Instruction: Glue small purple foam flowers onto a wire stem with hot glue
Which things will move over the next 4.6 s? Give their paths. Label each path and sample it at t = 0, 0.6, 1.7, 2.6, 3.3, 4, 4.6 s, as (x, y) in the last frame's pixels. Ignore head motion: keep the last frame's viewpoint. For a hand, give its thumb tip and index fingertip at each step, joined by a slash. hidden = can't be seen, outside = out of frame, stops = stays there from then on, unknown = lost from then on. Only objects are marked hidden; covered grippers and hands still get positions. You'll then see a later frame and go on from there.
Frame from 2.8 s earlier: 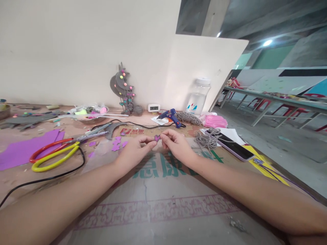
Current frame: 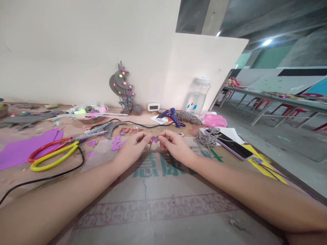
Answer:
blue hot glue gun: (170, 115) (170, 115) (170, 115) (170, 115) (170, 115) (175, 108) (182, 142)
right hand: (159, 137)/(160, 142) (161, 133)/(163, 145) (160, 135)/(161, 140) (174, 126)/(170, 123) (180, 120)/(179, 115) (172, 113)/(171, 113) (174, 150)/(174, 147)

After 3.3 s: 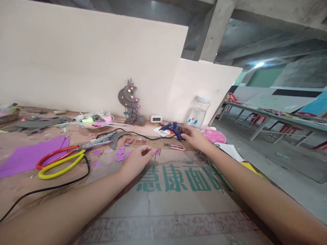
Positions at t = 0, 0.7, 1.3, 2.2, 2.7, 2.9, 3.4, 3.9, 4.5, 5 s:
blue hot glue gun: (173, 129) (178, 123) (185, 159) (179, 162) stops
right hand: (182, 135)/(181, 129) (175, 128)/(174, 128) (177, 166)/(177, 163) (173, 168)/(174, 163) (174, 167)/(174, 163) (174, 167)/(175, 163) (174, 168)/(175, 163) (175, 168)/(175, 162) (174, 168)/(176, 163) (175, 167)/(181, 166)

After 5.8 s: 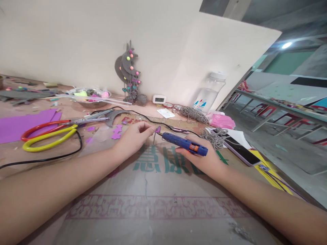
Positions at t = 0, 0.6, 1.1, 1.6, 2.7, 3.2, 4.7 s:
blue hot glue gun: (184, 144) (184, 143) (199, 126) (181, 99) (185, 108) stops
left hand: (156, 127)/(153, 134) (156, 127)/(153, 133) (153, 123)/(150, 130) (155, 124)/(151, 131) (158, 127)/(153, 133) (156, 126)/(152, 131) (163, 135)/(161, 134)
right hand: (177, 149)/(183, 149) (178, 149)/(182, 146) (191, 132)/(188, 137) (178, 105)/(179, 104) (154, 144)/(151, 130) (162, 133)/(161, 139) (164, 128)/(163, 135)

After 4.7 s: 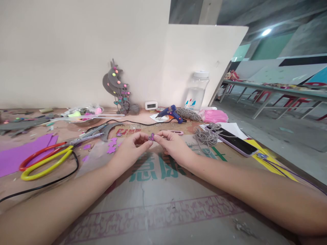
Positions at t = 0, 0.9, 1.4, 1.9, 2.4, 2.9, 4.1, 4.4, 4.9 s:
left hand: (153, 142)/(152, 141) (143, 132)/(143, 131) (145, 134)/(144, 138) (139, 132)/(144, 140) (141, 131)/(142, 144) (147, 134)/(147, 141) (149, 137)/(147, 144) stops

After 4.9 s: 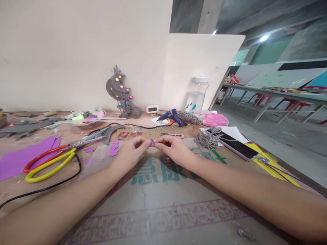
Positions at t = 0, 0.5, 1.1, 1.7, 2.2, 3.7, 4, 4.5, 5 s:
small pink thread snips: (173, 135) (173, 135) (173, 135) (170, 134) (166, 136) (164, 144) (166, 132) (165, 134) (159, 133)
right hand: (155, 144)/(154, 147) (158, 140)/(158, 148) (174, 122)/(175, 130) (174, 135)/(172, 135) (167, 138)/(165, 133) (164, 148)/(162, 141) (168, 136)/(164, 128) (169, 134)/(166, 131) (159, 141)/(156, 140)

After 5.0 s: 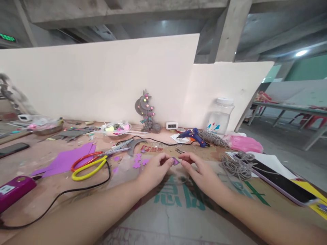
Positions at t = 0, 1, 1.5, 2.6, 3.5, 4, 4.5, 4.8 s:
left hand: (174, 160)/(175, 164) (174, 161)/(174, 166) (175, 164)/(173, 171) (175, 162)/(173, 169) (175, 161)/(174, 166) (174, 159)/(175, 165) (175, 163)/(176, 166) (175, 161)/(174, 167)
right hand: (182, 162)/(179, 160) (182, 165)/(179, 160) (181, 166)/(181, 166) (182, 166)/(179, 162) (185, 160)/(179, 160) (182, 163)/(181, 168) (184, 161)/(182, 168) (180, 166)/(179, 170)

